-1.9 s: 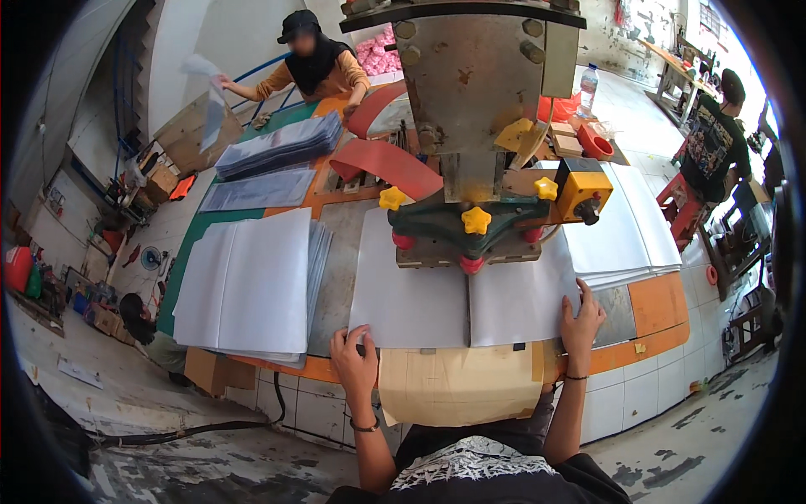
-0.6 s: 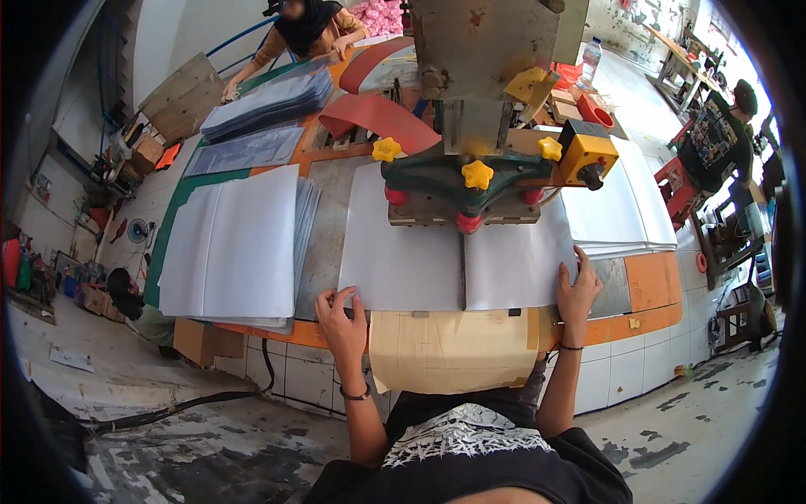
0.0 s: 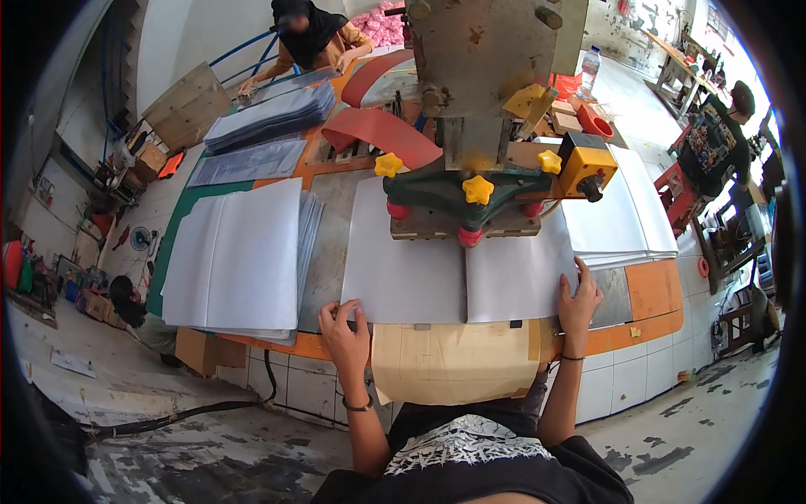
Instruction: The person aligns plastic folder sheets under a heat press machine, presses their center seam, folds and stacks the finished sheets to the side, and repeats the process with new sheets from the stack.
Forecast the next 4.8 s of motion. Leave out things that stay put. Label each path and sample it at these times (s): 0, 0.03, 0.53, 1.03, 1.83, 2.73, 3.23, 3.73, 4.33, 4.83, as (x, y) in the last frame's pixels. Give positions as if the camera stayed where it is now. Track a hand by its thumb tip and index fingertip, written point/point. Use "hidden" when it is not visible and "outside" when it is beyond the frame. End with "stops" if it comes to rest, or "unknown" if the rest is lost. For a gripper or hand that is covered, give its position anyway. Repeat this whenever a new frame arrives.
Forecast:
right hand: (564, 274)/(577, 254) (564, 274)/(577, 254) (564, 274)/(576, 255) (565, 275)/(577, 255) (565, 273)/(577, 256) (564, 272)/(576, 256) (564, 273)/(577, 255) (564, 272)/(576, 253) (564, 271)/(579, 254) (575, 260)/(581, 245)

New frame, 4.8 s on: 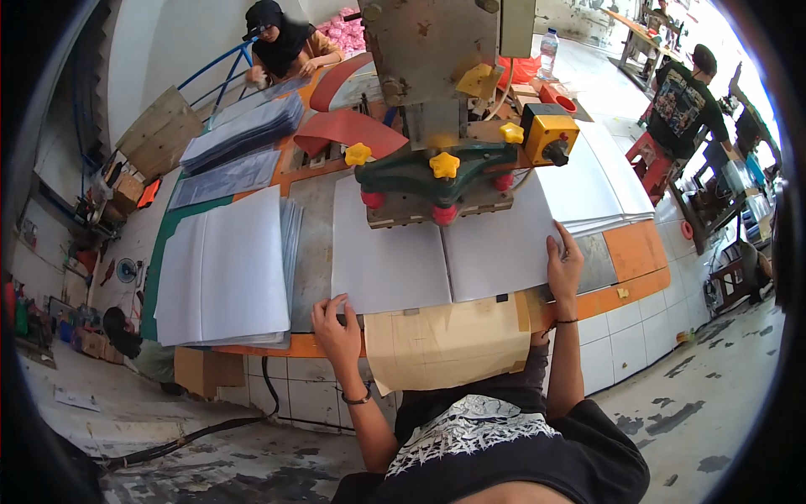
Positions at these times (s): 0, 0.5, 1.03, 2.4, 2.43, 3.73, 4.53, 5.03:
white plastic folder sheet: (445, 239) (526, 223) (602, 188) (589, 172) (589, 173) (593, 182) stops
white plastic folder sheet: (218, 271) (218, 271) (218, 271) (218, 271) (218, 271) (266, 285) (302, 312) (338, 312)
left hand: (349, 300)/(345, 294) (350, 302)/(347, 297) (349, 302)/(346, 296) (342, 305)/(336, 300) (331, 308)/(323, 303) (342, 334)/(341, 321) (284, 376)/(286, 371) (324, 363)/(313, 355)
right hand: (554, 233)/(559, 218) (620, 192)/(620, 181) (656, 182)/(673, 177) (584, 196)/(593, 181) (583, 195)/(591, 181) (369, 311)/(361, 299) (399, 332)/(394, 323) (454, 341)/(453, 320)

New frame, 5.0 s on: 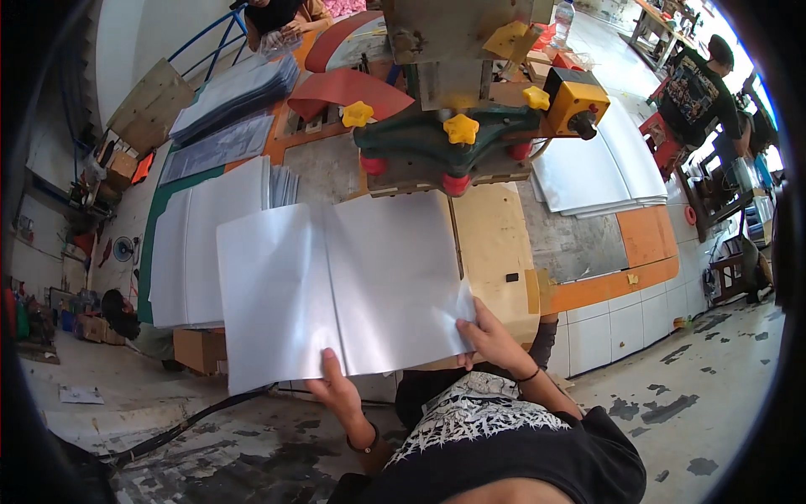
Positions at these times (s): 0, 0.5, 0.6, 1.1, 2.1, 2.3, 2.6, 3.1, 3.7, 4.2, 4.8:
white plastic folder sheet: (336, 287) (415, 232) (432, 224) (445, 217) stops
left hand: (323, 346)/(311, 336) (382, 272)/(382, 268) (365, 268)/(371, 263) (333, 268)/(330, 259) (341, 272)/(337, 269) (342, 272)/(336, 265) (334, 272)/(317, 259) (331, 277)/(319, 264) (331, 277)/(314, 264) (330, 277)/(317, 262) (329, 277)/(323, 267)
right hand: (459, 320)/(458, 297) (533, 241)/(534, 220) (548, 227)/(551, 207) (558, 221)/(565, 201) (564, 233)/(572, 220) (563, 233)/(571, 218) (564, 231)/(571, 215) (564, 231)/(569, 219) (563, 233)/(567, 222) (560, 231)/(562, 222) (562, 234)/(561, 228)

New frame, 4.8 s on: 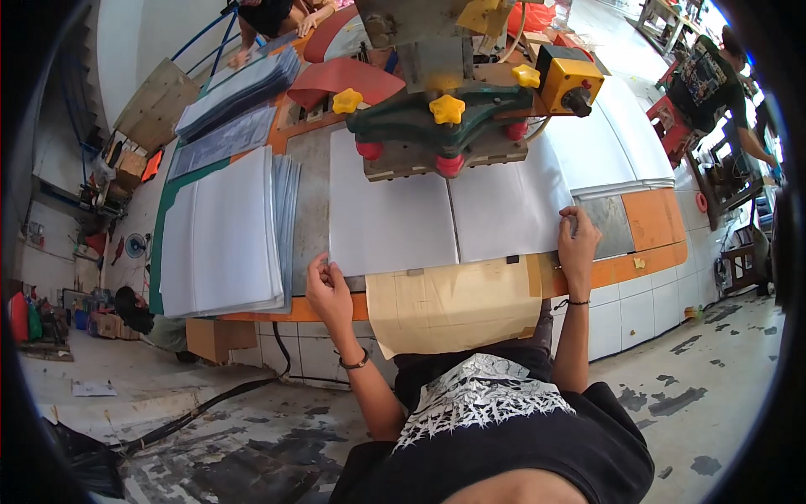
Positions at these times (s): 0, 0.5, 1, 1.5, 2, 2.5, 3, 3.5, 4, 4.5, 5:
left hand: (332, 261)/(325, 251) (332, 263)/(331, 256) (331, 266)/(332, 261) (333, 265)/(334, 260) (333, 265)/(334, 260) (331, 263)/(333, 259) (332, 262)/(334, 258) (332, 262)/(334, 258) (333, 262)/(334, 257) (359, 317)/(344, 310) (399, 320)/(384, 310)
right hand: (566, 216)/(565, 209) (568, 218)/(566, 212) (567, 220)/(564, 214) (568, 218)/(566, 212) (567, 217)/(564, 211) (565, 216)/(562, 210) (564, 217)/(561, 211) (564, 217)/(561, 212) (564, 215)/(565, 206) (591, 278)/(598, 276) unknown

